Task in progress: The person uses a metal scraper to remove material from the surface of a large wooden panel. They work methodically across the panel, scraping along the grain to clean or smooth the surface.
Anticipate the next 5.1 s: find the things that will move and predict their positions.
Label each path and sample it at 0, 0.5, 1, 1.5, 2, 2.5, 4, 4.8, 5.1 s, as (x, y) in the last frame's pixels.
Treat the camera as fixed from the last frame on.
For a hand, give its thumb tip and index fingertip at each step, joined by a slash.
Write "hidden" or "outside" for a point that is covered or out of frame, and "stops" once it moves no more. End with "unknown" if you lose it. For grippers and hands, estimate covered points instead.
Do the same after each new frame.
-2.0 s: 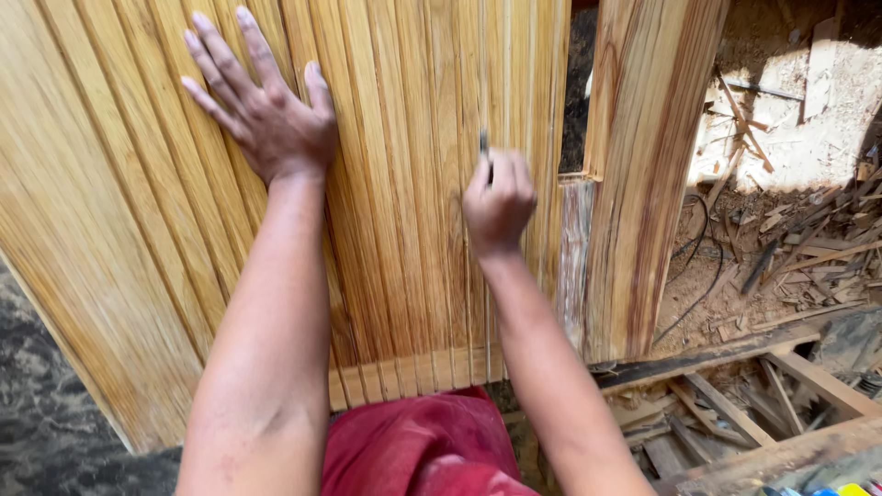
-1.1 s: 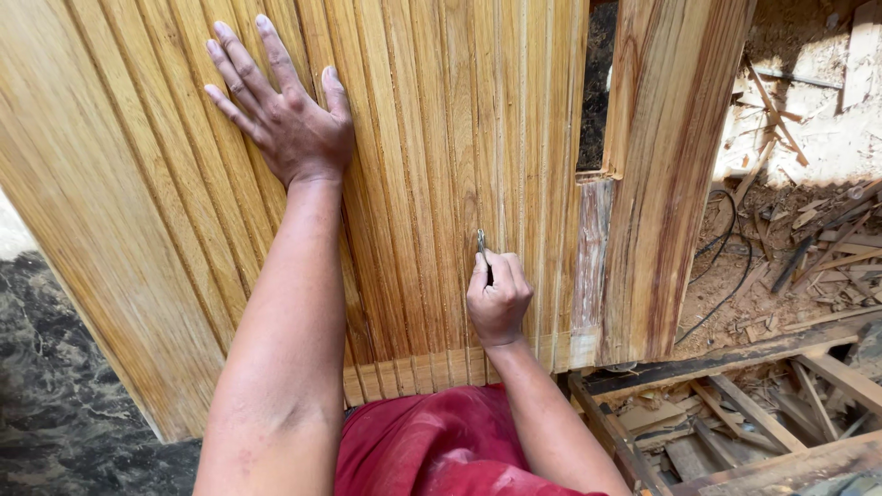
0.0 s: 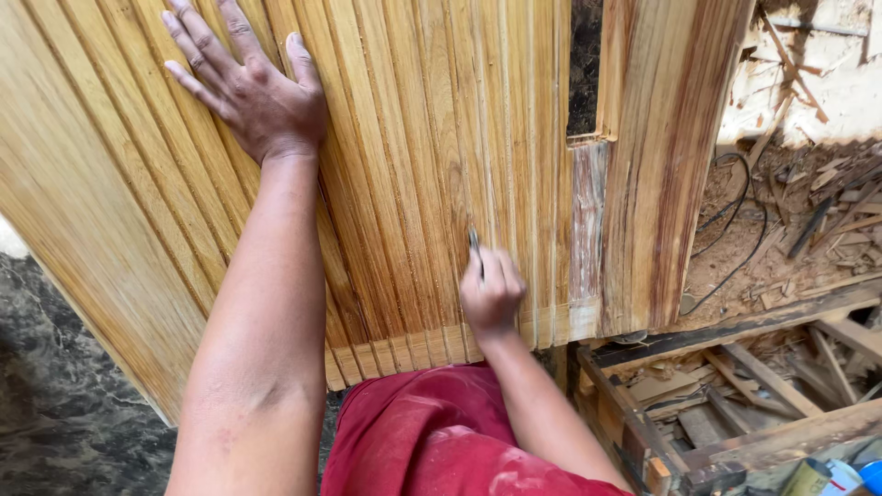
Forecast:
small dark metal scraper blade: (475, 249) (476, 260) (482, 238) (489, 258) (480, 212) (475, 218) (463, 77) (462, 83) (462, 18)
left hand: (287, 33)/outside (288, 37)/(214, 5) (292, 44)/(219, 10) (301, 59)/(229, 20) (299, 55)/(226, 12) (297, 44)/outside (289, 30)/outside (290, 27)/outside (294, 31)/outside
right hand: (478, 241)/(477, 242) (477, 253)/(476, 254) (486, 243)/(484, 249) (484, 256)/(492, 251) (488, 220)/(486, 221) (482, 215)/(483, 211) (474, 71)/(467, 71) (469, 66)/(464, 67) (474, 19)/(466, 20)

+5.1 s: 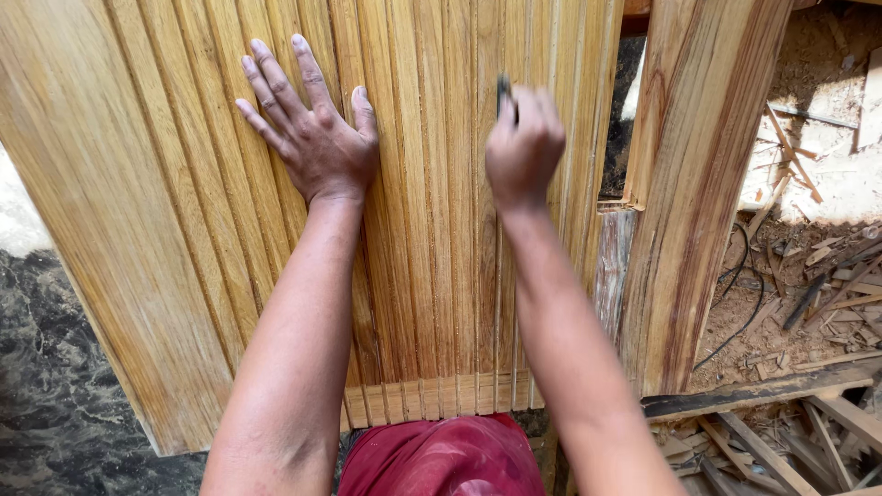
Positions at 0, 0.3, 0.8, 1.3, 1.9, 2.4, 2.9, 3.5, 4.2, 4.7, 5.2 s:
small dark metal scraper blade: (504, 96) (505, 87) (501, 98) (500, 139) (506, 346) (503, 437) (504, 446) (502, 404) (506, 453) (509, 442) (507, 425)
right hand: (515, 98)/(508, 98) (517, 99)/(508, 98) (513, 117)/(503, 116) (507, 157)/(502, 156) (512, 341)/(508, 339) (506, 421)/(507, 419) (506, 429)/(508, 427) (507, 423)/(508, 420) (511, 438)/(512, 435) (514, 444)/(515, 442) (512, 421)/(512, 420)

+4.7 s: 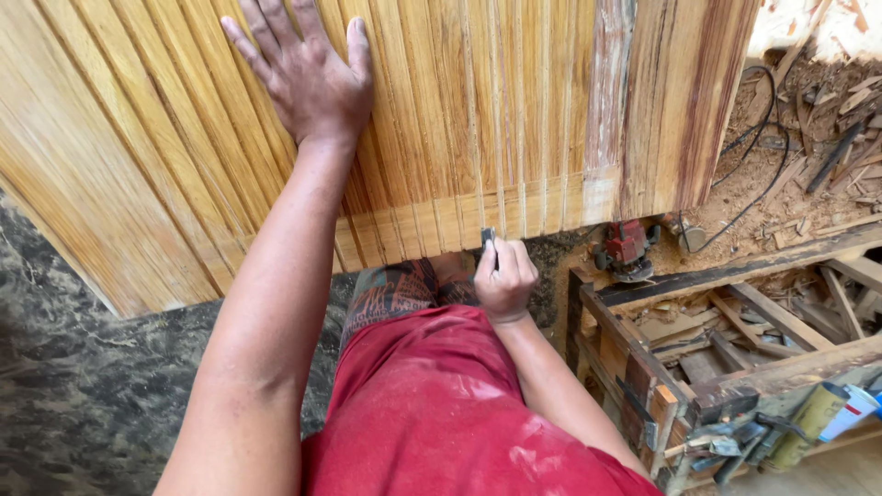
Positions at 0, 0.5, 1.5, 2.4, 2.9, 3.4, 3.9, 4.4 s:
small dark metal scraper blade: (488, 244) (484, 214) (485, 209) (479, 204) (530, 310) (470, 202) stops
left hand: (355, 10)/outside (355, 9)/outside (366, 20)/outside (487, 228)/(449, 210) (541, 320)/(522, 314) (473, 201)/(465, 205) (480, 207)/(473, 214) (475, 198)/(468, 204)
right hand: (494, 247)/(495, 244) (490, 210)/(489, 208) (491, 184)/(488, 182) (513, 190)/(511, 179) (563, 229)/(588, 191) (530, 75)/(562, 23) stops

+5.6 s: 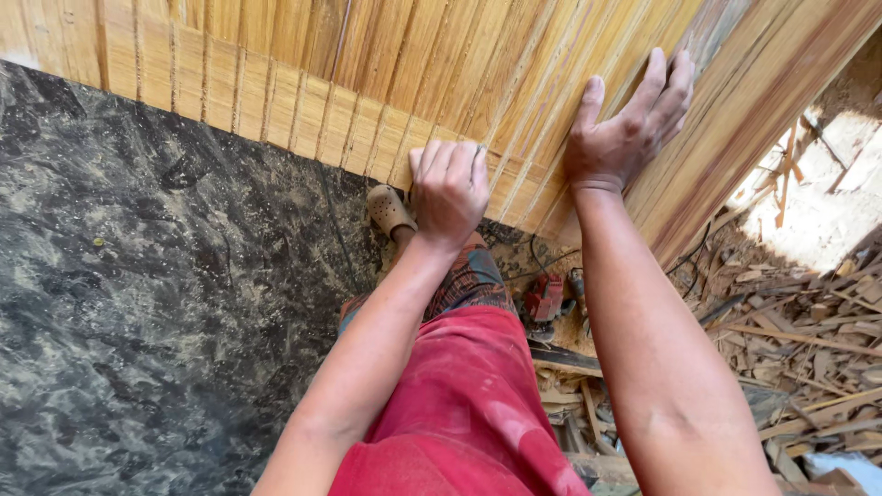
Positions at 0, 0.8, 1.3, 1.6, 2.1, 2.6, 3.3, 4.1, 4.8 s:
small dark metal scraper blade: (478, 152) (514, 73) (506, 83) (493, 107) (511, 75) outside outside (543, 10) (556, 1)
left hand: (479, 150)/(475, 154) (503, 85)/(502, 90) (507, 85)/(500, 91) (500, 93)/(493, 98) (517, 60)/(512, 70) outside outside outside outside
right hand: (599, 76)/(664, 43) (597, 76)/(664, 44) (598, 77)/(665, 46) (596, 74)/(664, 43) (598, 75)/(666, 45) (597, 77)/(668, 46) (595, 74)/(666, 47) (589, 78)/(660, 54) (503, 35)/(594, 30)

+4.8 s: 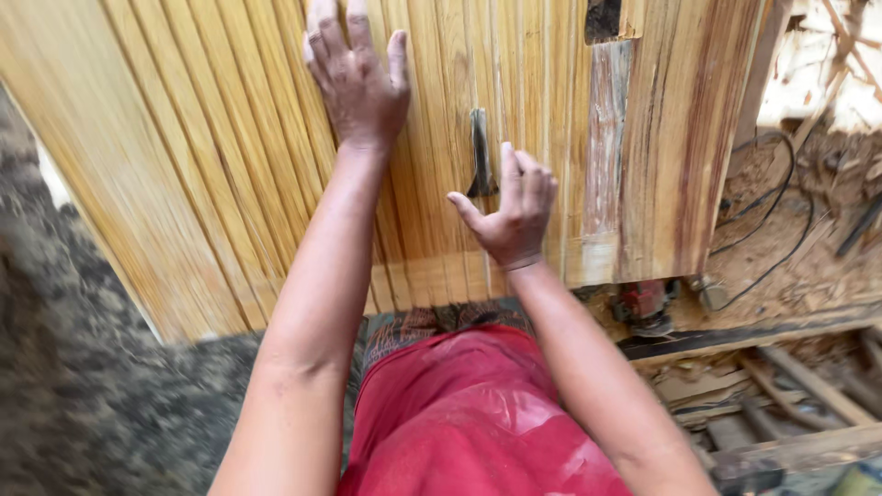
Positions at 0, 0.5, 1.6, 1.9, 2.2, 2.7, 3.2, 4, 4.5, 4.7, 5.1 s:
small dark metal scraper blade: (480, 152) (485, 154) (489, 115) (481, 89) (491, 123) (486, 2) outside outside outside outside outside
left hand: (398, 36)/(355, 9) outside outside outside outside outside outside outside outside stops
right hand: (462, 192)/(516, 148) (486, 154)/(491, 132) (485, 136)/(500, 118) (491, 118)/(494, 106) (495, 122)/(500, 111) (495, 30)/(499, 12) outside outside outside outside outside

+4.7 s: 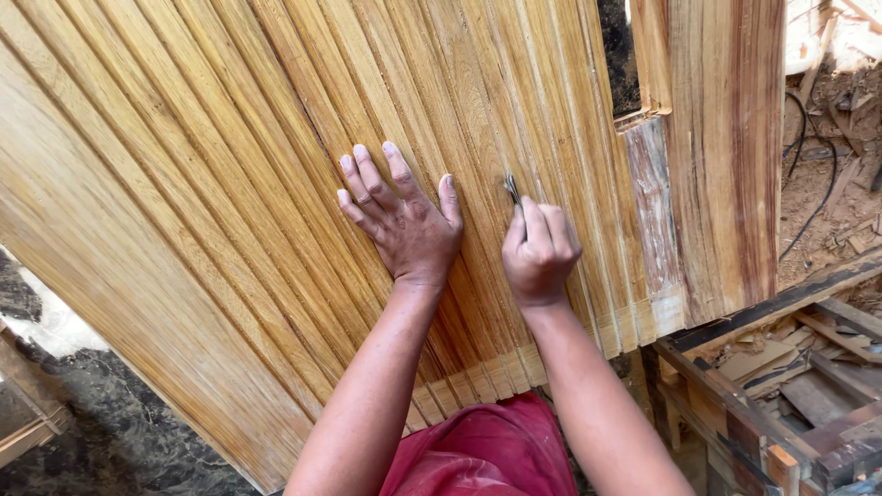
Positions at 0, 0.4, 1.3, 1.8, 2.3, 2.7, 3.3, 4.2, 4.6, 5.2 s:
small dark metal scraper blade: (513, 192) (505, 166) (496, 120) (481, 37) outside outside (479, 23) outside outside outside
left hand: (447, 177)/(382, 146) (449, 178)/(386, 146) (453, 178)/(386, 147) (456, 180)/(390, 149) (458, 180)/(391, 149) (460, 179)/(395, 147) (461, 177)/(398, 144) (398, 29)/outside (393, 18)/outside (397, 15)/outside
right hand: (517, 175)/(518, 167) (511, 153)/(510, 143) (506, 115)/(504, 109) (501, 77)/(497, 77) (489, 15)/(483, 14) outside outside outside outside outside

